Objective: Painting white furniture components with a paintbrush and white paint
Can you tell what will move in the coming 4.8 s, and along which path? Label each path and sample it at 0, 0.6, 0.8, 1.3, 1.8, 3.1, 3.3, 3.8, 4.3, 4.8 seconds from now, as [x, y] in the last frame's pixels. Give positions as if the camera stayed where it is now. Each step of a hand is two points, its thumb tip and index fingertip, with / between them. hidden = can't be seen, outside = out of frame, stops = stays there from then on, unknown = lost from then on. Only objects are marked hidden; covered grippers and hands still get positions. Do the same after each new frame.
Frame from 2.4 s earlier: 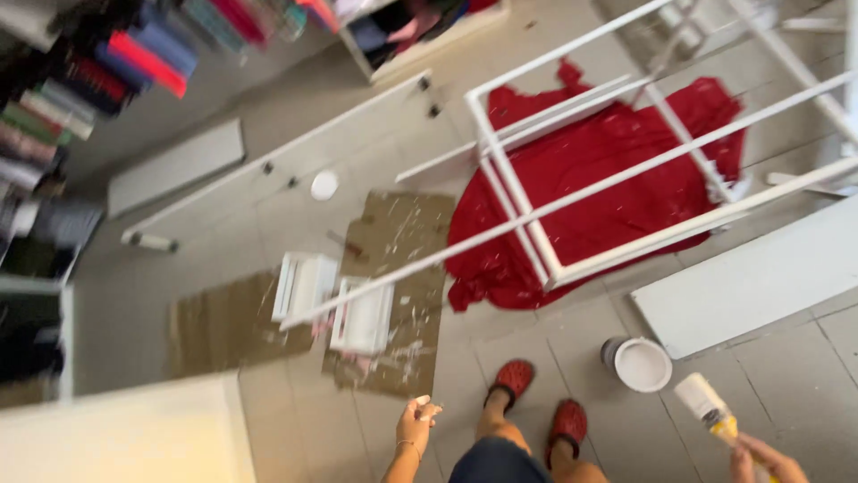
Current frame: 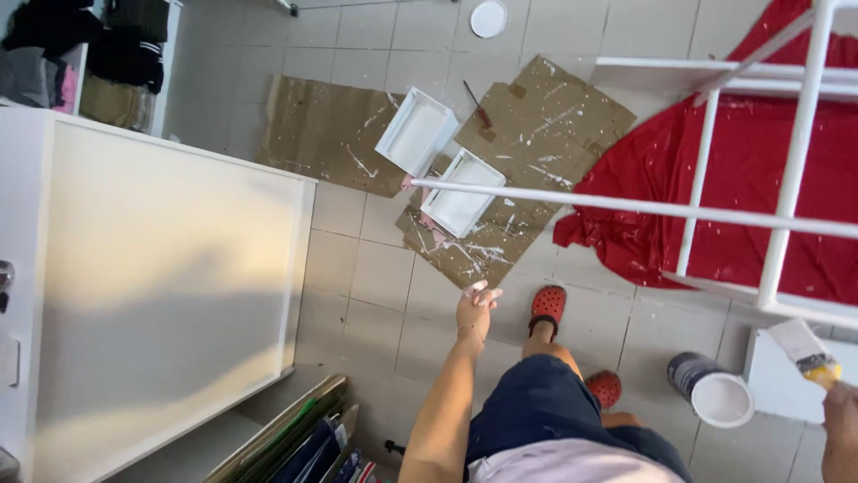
yellow-handled paintbrush: hidden [847, 417] outside [783, 435] [748, 411] [727, 454] [736, 462] outside outside [601, 221]
left hand: [492, 292]/[488, 283] [566, 330]/[567, 323] [665, 368]/[668, 361] [756, 461]/[759, 458] [643, 403]/[640, 402] [626, 407]/[625, 409] [626, 410]/[625, 411] [652, 403]/[650, 401] [534, 382]/[541, 372] [412, 248]/[415, 249]

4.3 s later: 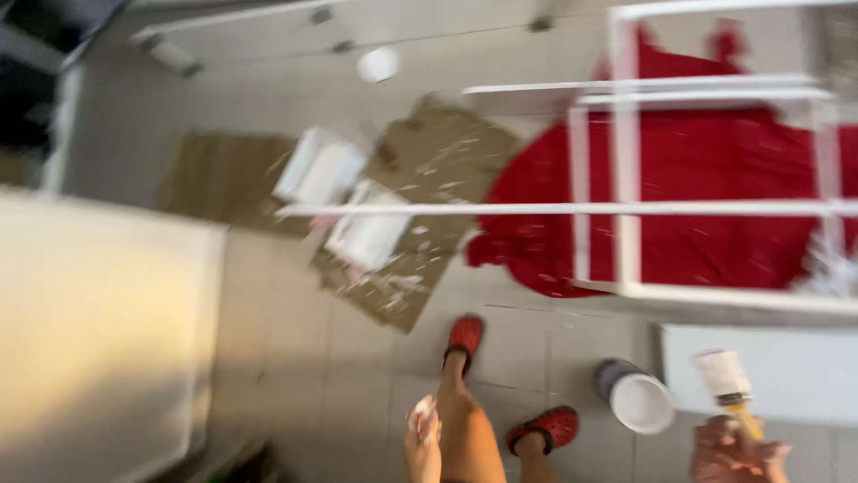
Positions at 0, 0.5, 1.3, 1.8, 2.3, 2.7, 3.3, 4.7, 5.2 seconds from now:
yellow-handled paintbrush: [736, 402] [419, 215] [356, 175] [318, 178] [312, 183] [318, 171] [296, 163] [374, 178] [383, 188]
long white-painted wooden rod: [617, 208] [617, 208] [461, 261] [460, 263] [462, 263] [473, 262] [467, 261] [488, 264] [495, 265]
left hand: [418, 414]/[429, 401] [275, 281]/[285, 283] [275, 218]/[291, 224] [278, 209]/[291, 214] [284, 213]/[284, 217] [277, 213]/[289, 218] [256, 204]/[286, 217] [261, 203]/[285, 220] [275, 215]/[291, 220]
right hand: [775, 438]/[745, 424] [425, 231]/[429, 216] [369, 172]/[369, 171] [339, 166]/[330, 164] [325, 174]/[321, 174] [323, 171]/[325, 169] [301, 161]/[300, 161] [378, 167]/[375, 173] [390, 171]/[389, 179]

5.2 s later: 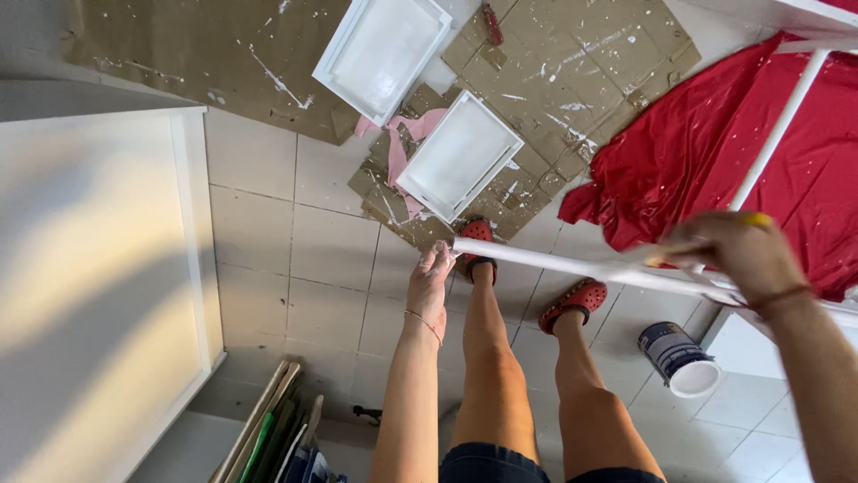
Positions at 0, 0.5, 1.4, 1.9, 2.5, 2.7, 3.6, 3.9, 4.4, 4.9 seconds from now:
yellow-handled paintbrush: [660, 254] [615, 247] [631, 259] [784, 313] [733, 319] [792, 332] [793, 325] [559, 269] [568, 273] [530, 257]
long white-painted wooden rod: [664, 283] [657, 285] [656, 291] [660, 297] [658, 302] [674, 303] [675, 299] [664, 297] [689, 304] [654, 299]
left hand: [441, 245]/[449, 236] [445, 243]/[454, 237] [459, 255]/[456, 271] [461, 256]/[458, 241] [462, 268]/[446, 236] [464, 265]/[451, 237] [454, 260]/[445, 250] [453, 256]/[436, 234] [460, 262]/[445, 237] [459, 264]/[442, 238]
right hand: [693, 235]/[674, 239] [632, 228]/[615, 230] [653, 253]/[635, 247] [794, 272]/[794, 302] [785, 327]/[767, 314] [826, 331]/[814, 330] [808, 347]/[797, 349] [586, 258]/[573, 264] [595, 262]/[586, 267] [545, 239]/[545, 268]

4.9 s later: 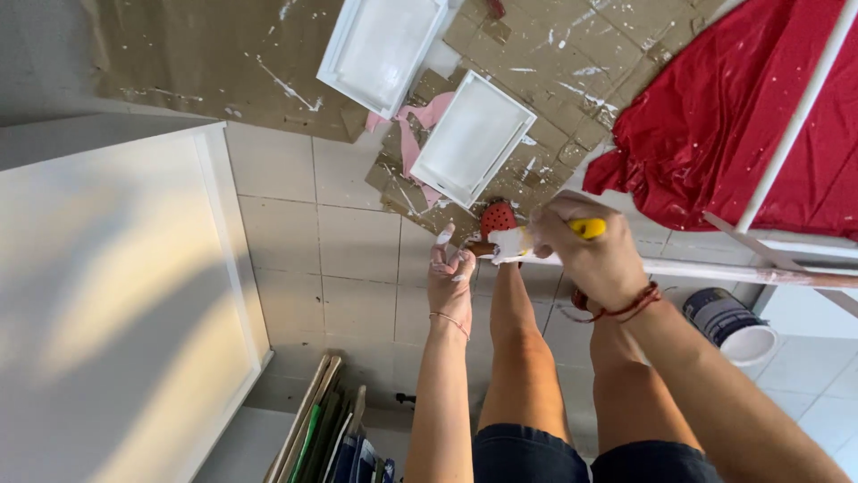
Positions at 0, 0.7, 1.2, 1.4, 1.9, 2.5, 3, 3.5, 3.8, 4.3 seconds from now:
yellow-handled paintbrush: [534, 239] [529, 229] [510, 231] [529, 235] [519, 226] [670, 263] outside outside outside [785, 372]
long white-painted wooden rod: [677, 270] [669, 267] [660, 261] [670, 261] [663, 253] [794, 268] [702, 235] stops
left hand: [470, 252]/[452, 228] [461, 251]/[442, 231] [419, 254]/[434, 231] [415, 255]/[430, 237] [419, 251]/[430, 234] [442, 252]/[434, 239] [418, 256]/[429, 246] [539, 298]/[557, 285] [803, 382]/[774, 359] [666, 371]/[656, 365]
right hand: [547, 219]/[550, 248] [538, 211]/[540, 245] [533, 212]/[526, 233] [540, 211]/[539, 235] [534, 204]/[537, 234] [706, 265]/[686, 262] outside outside outside [787, 368]/[788, 369]

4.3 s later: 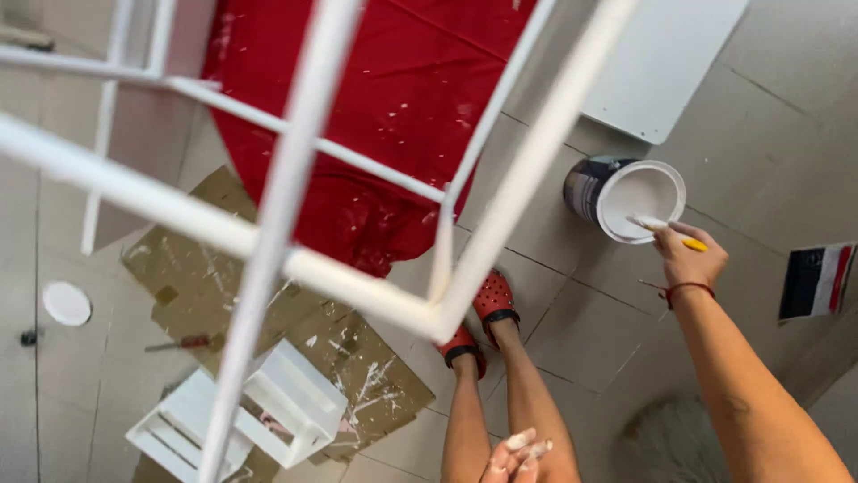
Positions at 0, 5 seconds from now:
left hand: [518, 456]/[529, 434] outside

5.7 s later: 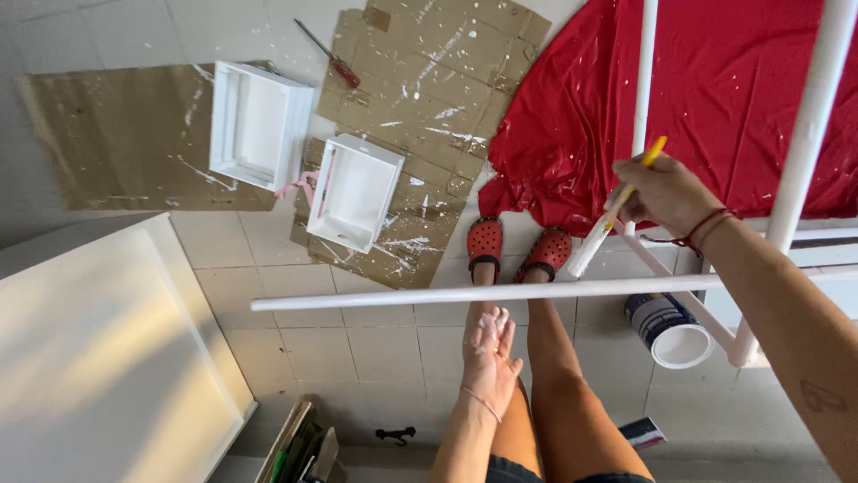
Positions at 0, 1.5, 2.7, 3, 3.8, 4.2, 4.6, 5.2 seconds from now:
yellow-handled paintbrush: [611, 215] [674, 238] [773, 237] outside outside outside outside outside
left hand: [485, 316]/[497, 307] [506, 313]/[517, 301] [506, 306]/[510, 295] [501, 307]/[509, 296] [498, 312]/[504, 296] [498, 311]/[513, 298] [491, 327]/[496, 320] [475, 339]/[486, 331]
right hand: [617, 165]/[618, 187] [676, 219]/[666, 217] [784, 191]/[783, 220] outside outside outside outside outside

